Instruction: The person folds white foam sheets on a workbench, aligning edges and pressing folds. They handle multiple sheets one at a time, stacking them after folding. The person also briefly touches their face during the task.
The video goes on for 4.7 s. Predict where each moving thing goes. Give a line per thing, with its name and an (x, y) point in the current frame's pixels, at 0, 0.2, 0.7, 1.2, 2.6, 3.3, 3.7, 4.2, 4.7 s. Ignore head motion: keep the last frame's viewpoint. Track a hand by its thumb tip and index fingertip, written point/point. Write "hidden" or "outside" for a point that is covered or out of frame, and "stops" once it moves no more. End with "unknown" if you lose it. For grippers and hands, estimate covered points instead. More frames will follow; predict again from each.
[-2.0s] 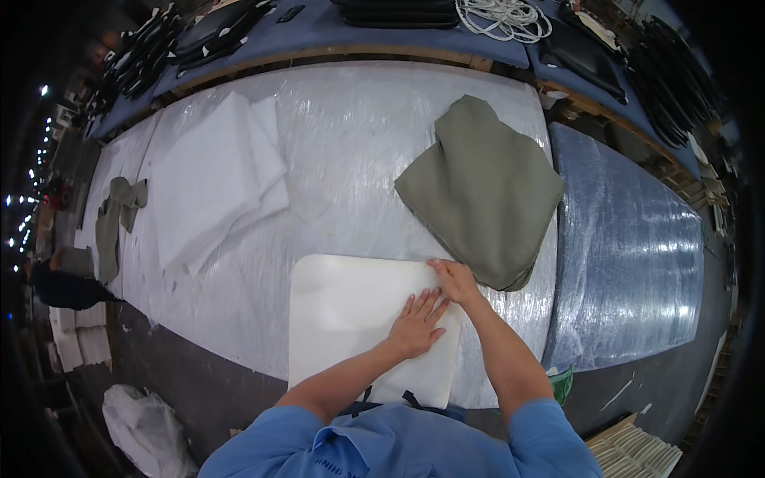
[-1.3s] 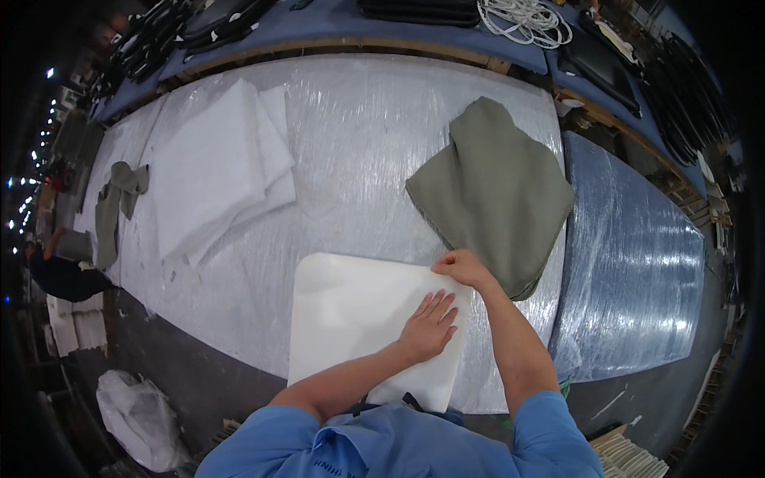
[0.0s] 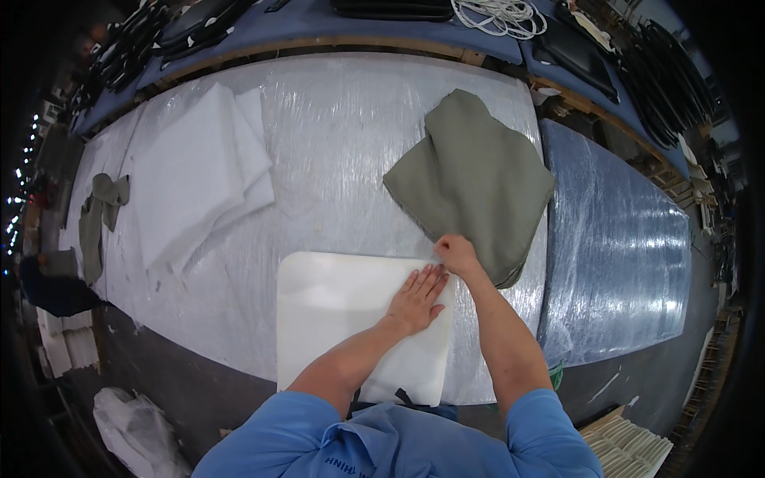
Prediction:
small clear tape backing strip: (436, 253) (439, 253) (456, 265) (457, 319) hidden hidden hidden hidden hidden
right hand: (434, 244)/(438, 246) (437, 244)/(442, 245) (466, 257)/(467, 259) (457, 321)/(457, 317) (533, 387)/(537, 384) (537, 391)/(544, 386) (555, 373)/(563, 358) (543, 366)/(551, 359) (441, 381)/(450, 373)

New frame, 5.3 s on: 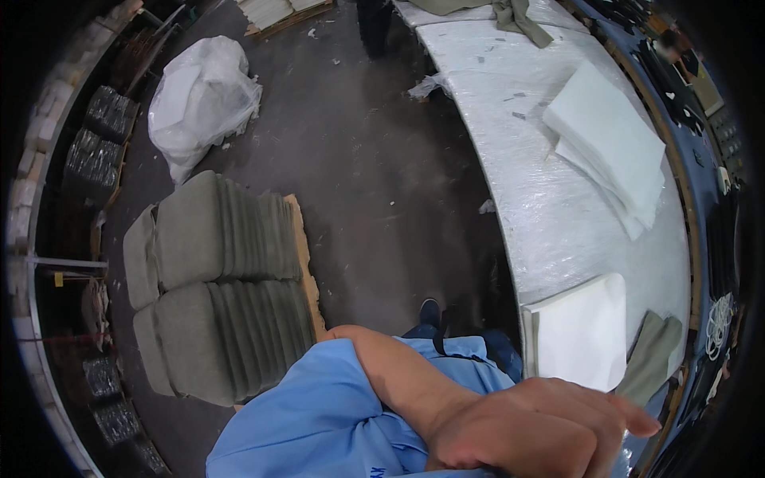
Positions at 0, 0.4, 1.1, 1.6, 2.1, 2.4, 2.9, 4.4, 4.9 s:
left hand: outside (489, 416)/(523, 410) (629, 85)/(630, 95) (533, 25)/(516, 33) (540, 43)/(526, 51) (540, 34)/(528, 23) (539, 40)/(529, 25) (635, 42)/(639, 71) (573, 40)/(567, 47)
right hand: (546, 398)/(549, 400) (554, 375)/(558, 374) (605, 284)/(606, 284) (596, 279)/(596, 283) (590, 275)/(592, 285) (593, 282)/(593, 285) (591, 281)/(592, 284) (600, 295)/(600, 298) (597, 285)/(597, 287)

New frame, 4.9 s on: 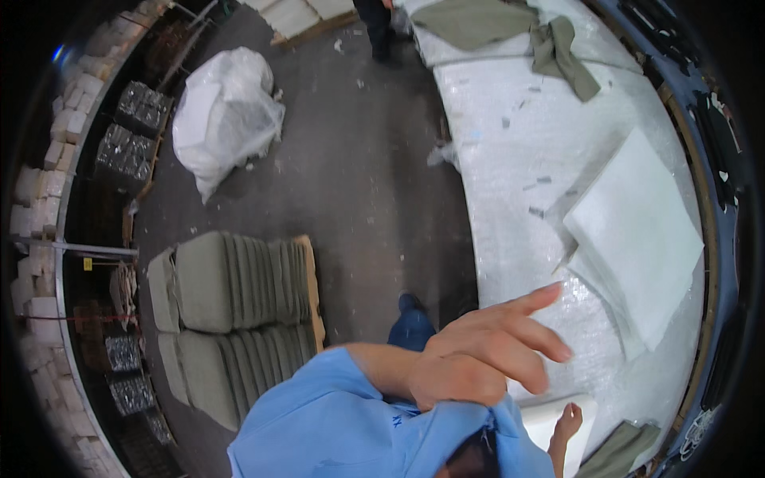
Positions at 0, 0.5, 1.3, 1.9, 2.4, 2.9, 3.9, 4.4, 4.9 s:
white foam batting sheet: (635, 232) (635, 232) (635, 232) (645, 224) (663, 252) outside (371, 407) (327, 395) (413, 445)
left hand: (515, 402)/(500, 400) (503, 395)/(489, 387) (534, 416)/(555, 409) (461, 345)/(485, 356) unknown
right hand: (570, 402)/(572, 402) (573, 388)/(573, 389) (607, 259)/(610, 254) (627, 221)/(624, 222) (721, 308)/(720, 301) outside (507, 452)/(508, 428) (436, 433)/(449, 419) (478, 468)/(483, 459)

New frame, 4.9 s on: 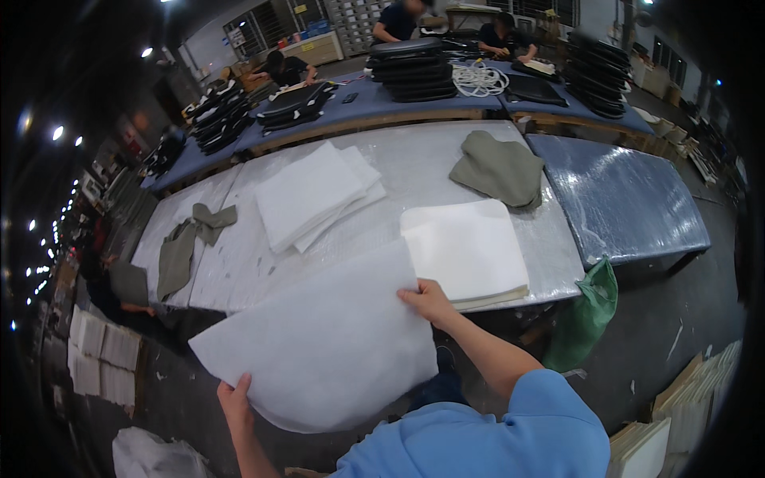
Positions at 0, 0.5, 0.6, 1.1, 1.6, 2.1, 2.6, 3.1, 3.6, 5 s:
white foam batting sheet: (325, 342) (430, 225) (442, 217) (451, 209) (456, 231) (460, 228) (458, 239) stops
left hand: (246, 377)/(241, 366) (342, 239)/(339, 236) (363, 219)/(360, 218) (391, 188)/(378, 195) (400, 260)/(396, 272) (391, 255)/(387, 264) (394, 268)/(386, 274) (390, 269)/(386, 283) (388, 265)/(388, 279) (382, 239)/(383, 252)
right hand: (397, 293)/(395, 292) (490, 190)/(487, 190) (499, 181)/(497, 181) (501, 174)/(505, 175) (521, 250)/(525, 258) (523, 248)/(525, 253) (522, 263)/(527, 265) (522, 262)/(526, 267) (524, 258)/(528, 269) (521, 235)/(523, 246)

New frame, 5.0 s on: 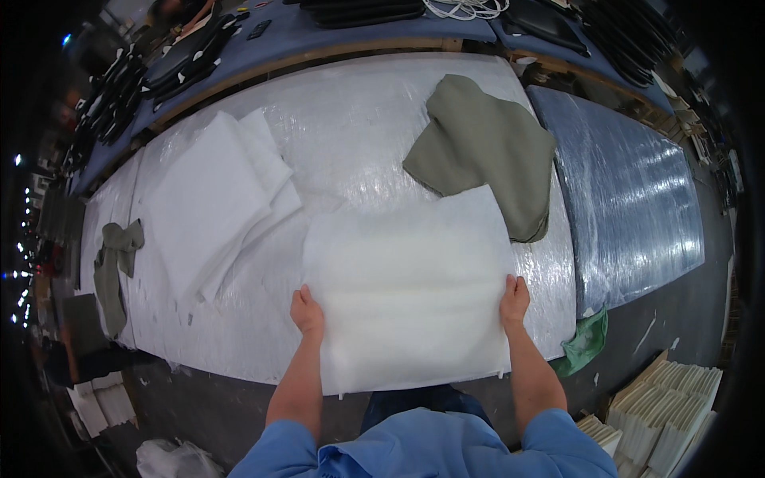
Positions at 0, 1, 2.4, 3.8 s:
left hand: (302, 283)/(308, 300) (313, 248)/(310, 261) (319, 222)/(325, 235) (316, 275)/(320, 285)
right hand: (510, 273)/(509, 287) (502, 232)/(504, 241) (487, 210)/(494, 223) (503, 261)/(506, 269)

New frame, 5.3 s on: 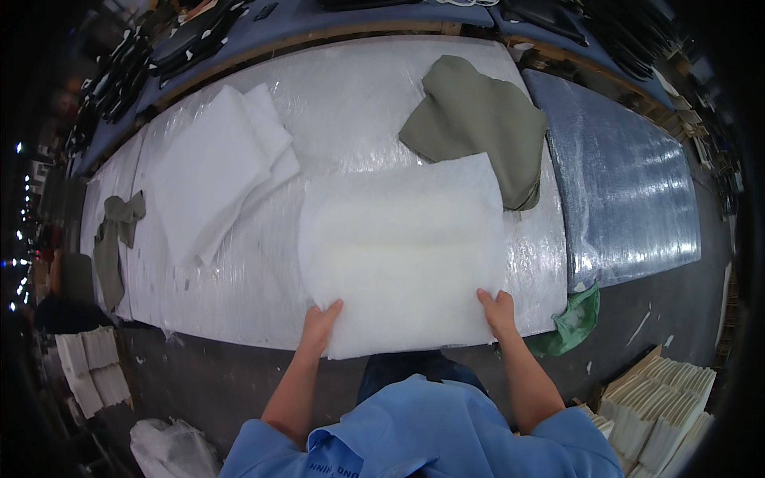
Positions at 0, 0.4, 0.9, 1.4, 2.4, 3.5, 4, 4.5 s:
left hand: (336, 298)/(339, 301) (317, 283)/(313, 299) (334, 326)/(333, 321) (357, 350)/(365, 342) (303, 338)/(310, 336) (301, 283)/(307, 297) (301, 284)/(303, 291) (329, 321)/(323, 318)
right hand: (480, 289)/(480, 292) (493, 282)/(491, 281) (486, 317)/(488, 312) (477, 320)/(479, 317) (510, 303)/(509, 301) (503, 277)/(503, 291) (500, 279)/(501, 289) (478, 309)/(491, 300)

